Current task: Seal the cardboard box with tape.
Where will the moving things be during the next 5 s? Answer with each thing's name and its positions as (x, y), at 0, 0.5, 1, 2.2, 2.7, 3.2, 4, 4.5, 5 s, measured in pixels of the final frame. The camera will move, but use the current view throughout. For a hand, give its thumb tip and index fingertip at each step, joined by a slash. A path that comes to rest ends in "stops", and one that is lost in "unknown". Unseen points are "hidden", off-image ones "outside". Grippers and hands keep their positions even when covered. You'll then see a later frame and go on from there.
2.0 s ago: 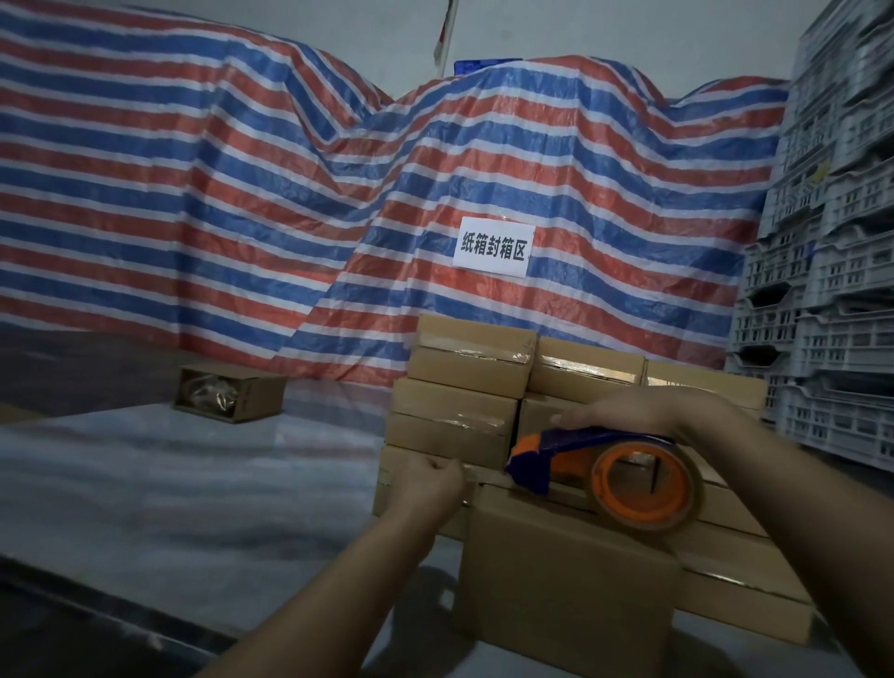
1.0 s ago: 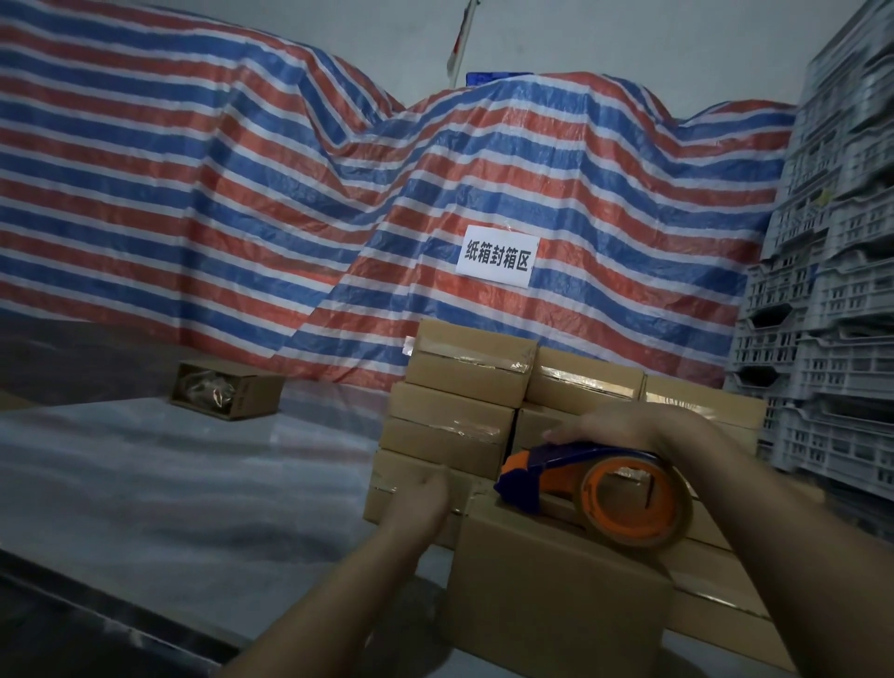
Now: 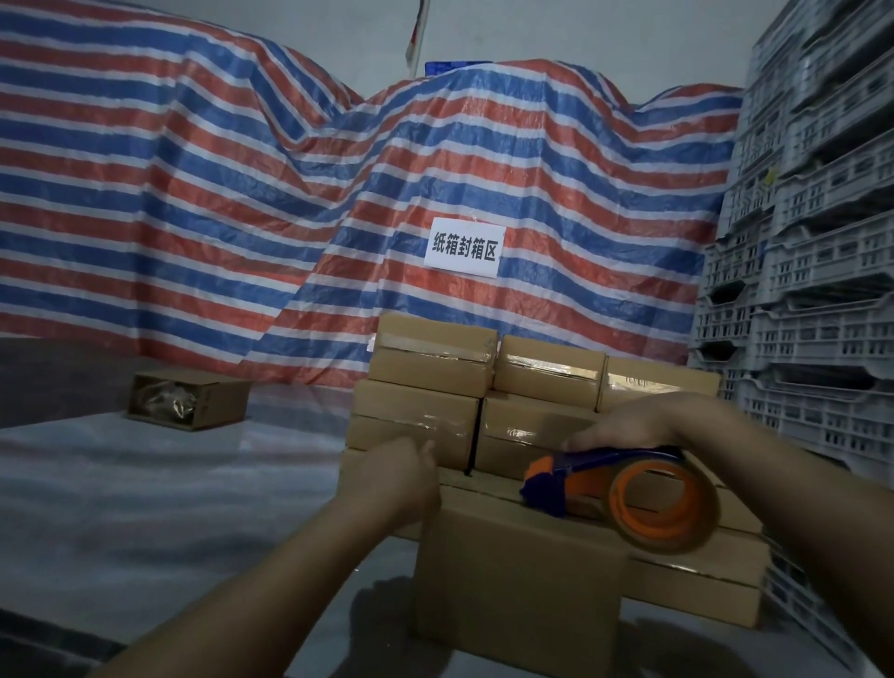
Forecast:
orange and blue tape dispenser: (622, 493) (685, 499) (694, 537) (696, 569) (697, 634) (704, 620) stops
brown cardboard box: (520, 583) (514, 588) (515, 585) (524, 589) (523, 586) (519, 590) (502, 574) (509, 575) (597, 397)
left hand: (435, 438)/(428, 455) (538, 529)/(500, 494) (642, 547)/(587, 497) (630, 568)/(612, 500) (634, 570)/(615, 501) (638, 572)/(601, 507) (580, 454)/(544, 404) (463, 541)/(459, 516) (553, 332)/(509, 331)
right hand: (557, 438)/(587, 463) (618, 438)/(658, 473) (642, 466)/(678, 508) (670, 532)/(745, 557) (670, 568)/(746, 626) (573, 399)/(558, 400) (634, 495)/(596, 497) (550, 582)/(596, 510) (659, 393)/(670, 375)

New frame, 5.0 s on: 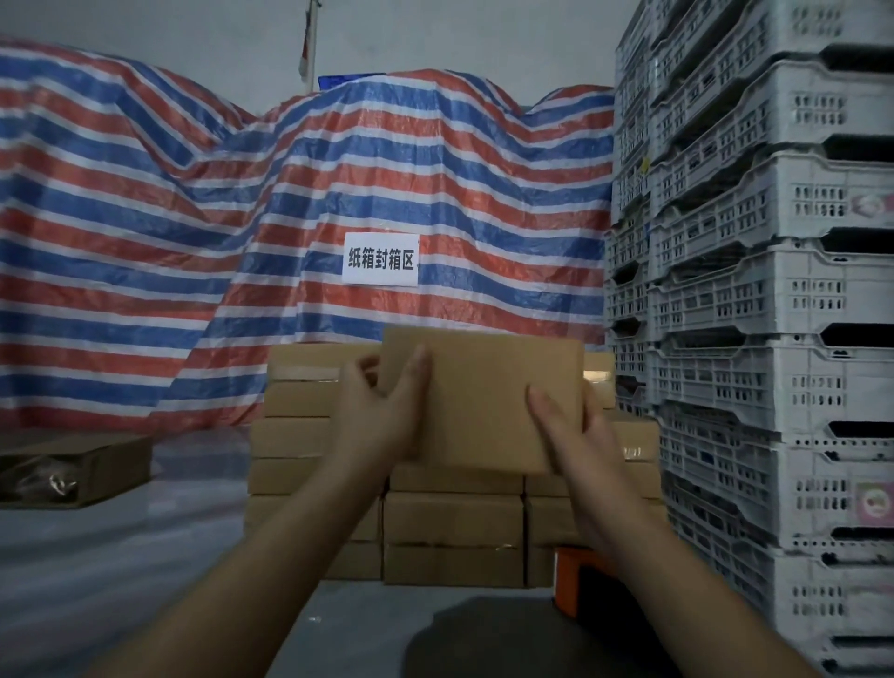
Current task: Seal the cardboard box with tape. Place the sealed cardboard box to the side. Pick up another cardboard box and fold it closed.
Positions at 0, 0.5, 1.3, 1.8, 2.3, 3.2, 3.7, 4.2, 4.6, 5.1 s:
brown cardboard box: (481, 400) (487, 354) (459, 378) stops
brown cardboard box with bagged contents: (70, 468) (70, 468) (70, 468) (70, 468) (70, 468) (53, 475) (59, 467) (60, 489) (181, 562) (409, 579)
left hand: (420, 344)/(388, 347) (468, 362)/(444, 311) (440, 355)/(418, 343) (357, 337)/(340, 381) (163, 454)/(157, 468) (25, 496)/(12, 545) (6, 489)/(11, 534) outside (105, 458)/(140, 423) (347, 464)/(365, 483)
right hand: (527, 389)/(551, 366) (520, 318)/(517, 332) (517, 339)/(506, 362) (500, 322)/(495, 344) (206, 445)/(203, 471) (49, 469)/(79, 448) (89, 441)/(86, 445) (126, 425)/(124, 434) (273, 454)/(266, 465) (478, 451)/(476, 474)

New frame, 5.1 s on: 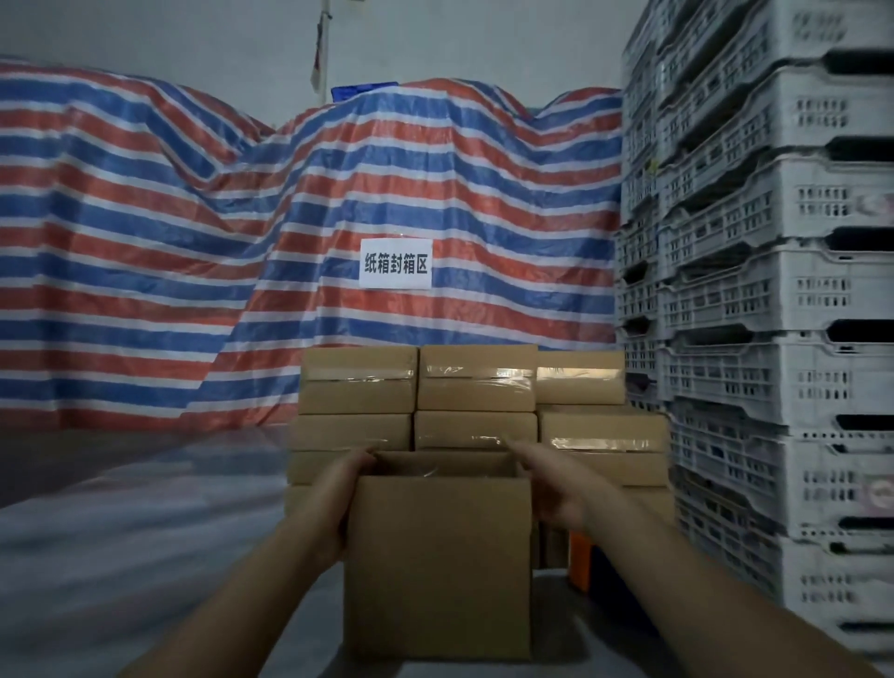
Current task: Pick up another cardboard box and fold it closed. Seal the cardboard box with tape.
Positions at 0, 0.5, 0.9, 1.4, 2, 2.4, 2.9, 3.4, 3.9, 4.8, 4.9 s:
orange and blue tape dispenser: (608, 576) (608, 576) (608, 576) (608, 576) (608, 576) (608, 576) (608, 576) (608, 576) (608, 576) (519, 426) (502, 437)
brown cardboard box with bagged contents: (439, 555) (458, 548) (458, 554) (457, 555) (456, 555) (455, 565) (454, 567) (456, 567) (455, 576) stops
left hand: (382, 454)/(397, 471) (379, 484)/(409, 500) (395, 489)/(417, 507) (397, 493)/(411, 490) (385, 481)/(409, 486) (407, 495)/(412, 497) (405, 497)/(406, 466) (410, 482)/(413, 488) (517, 528)/(488, 483) (415, 419)/(451, 458) (398, 414)/(441, 452)
right hand: (498, 442)/(496, 463) (540, 460)/(495, 493) (538, 468)/(500, 507) (534, 465)/(498, 499) (510, 485)/(497, 503) (517, 467)/(499, 493) (508, 492)/(502, 469) (505, 489)/(499, 499) (559, 491)/(574, 502) (499, 377)/(503, 402) (477, 387)/(488, 410)

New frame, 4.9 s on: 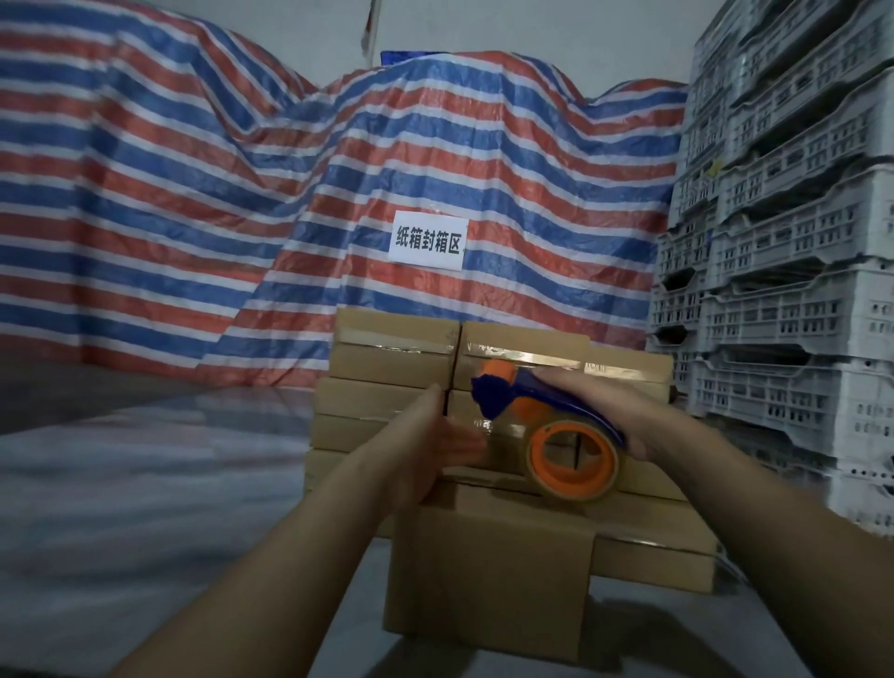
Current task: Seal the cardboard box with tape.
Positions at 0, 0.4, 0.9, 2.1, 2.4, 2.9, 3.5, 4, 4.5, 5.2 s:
orange and blue tape dispenser: (553, 428) (531, 430) (554, 443) (523, 455) (522, 456) (634, 474) (661, 481) (688, 536) (725, 576) (682, 605)
brown cardboard box with bagged contents: (489, 573) (489, 573) (489, 573) (489, 573) (489, 567) (489, 566) (492, 566) (503, 574) stops
left hand: (442, 388)/(482, 435) (452, 416)/(468, 422) (415, 436)/(422, 434) (385, 436)/(386, 473) (433, 464)/(428, 494) (422, 472)/(421, 492) (563, 527)/(531, 471) (614, 537)/(581, 498) (610, 552)/(597, 484) (612, 553)/(596, 513)
right hand: (534, 370)/(535, 397) (513, 374)/(520, 406) (521, 383)/(526, 409) (468, 414)/(487, 429) (466, 415)/(492, 431) (568, 433)/(603, 456) (594, 432)/(633, 469) (620, 475)/(655, 508) (649, 536)/(689, 516) (641, 530)/(691, 584)

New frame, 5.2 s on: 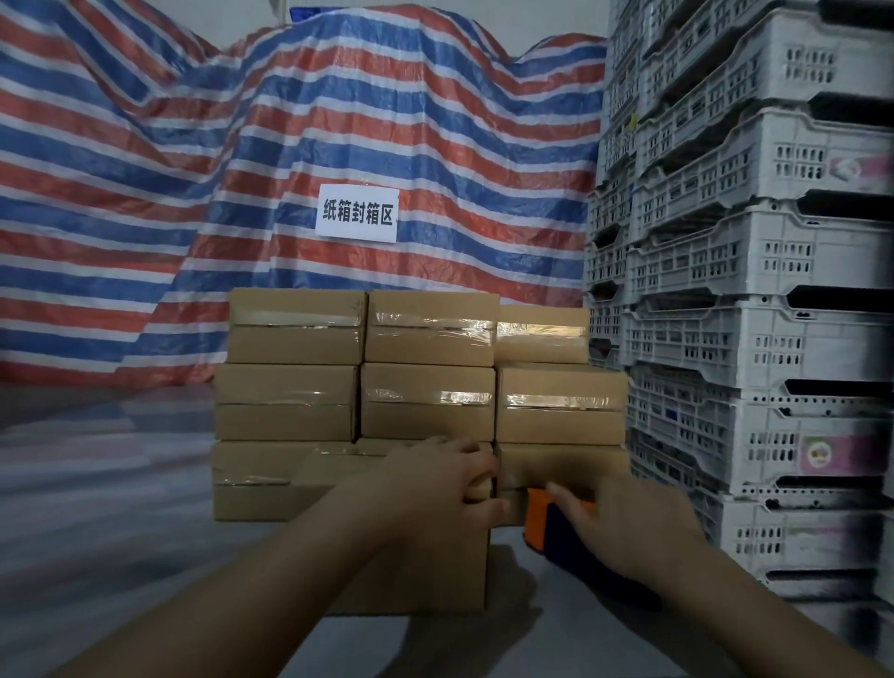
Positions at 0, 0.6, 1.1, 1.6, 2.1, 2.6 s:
orange and blue tape dispenser: (587, 542) (613, 535) stops
brown cardboard box with bagged contents: (408, 542) (397, 535) (388, 532) (423, 487) (599, 305) (562, 334)
left hand: (512, 504)/(504, 468) (474, 439)/(491, 406) (335, 436)/(317, 420) (385, 458)/(361, 443) (577, 346)/(546, 245) (539, 315)/(516, 291)
right hand: (546, 478)/(597, 521) (490, 405)/(457, 411) (479, 435)/(480, 431) (462, 505)/(501, 432) (641, 273)/(648, 302) (618, 285)/(590, 313)

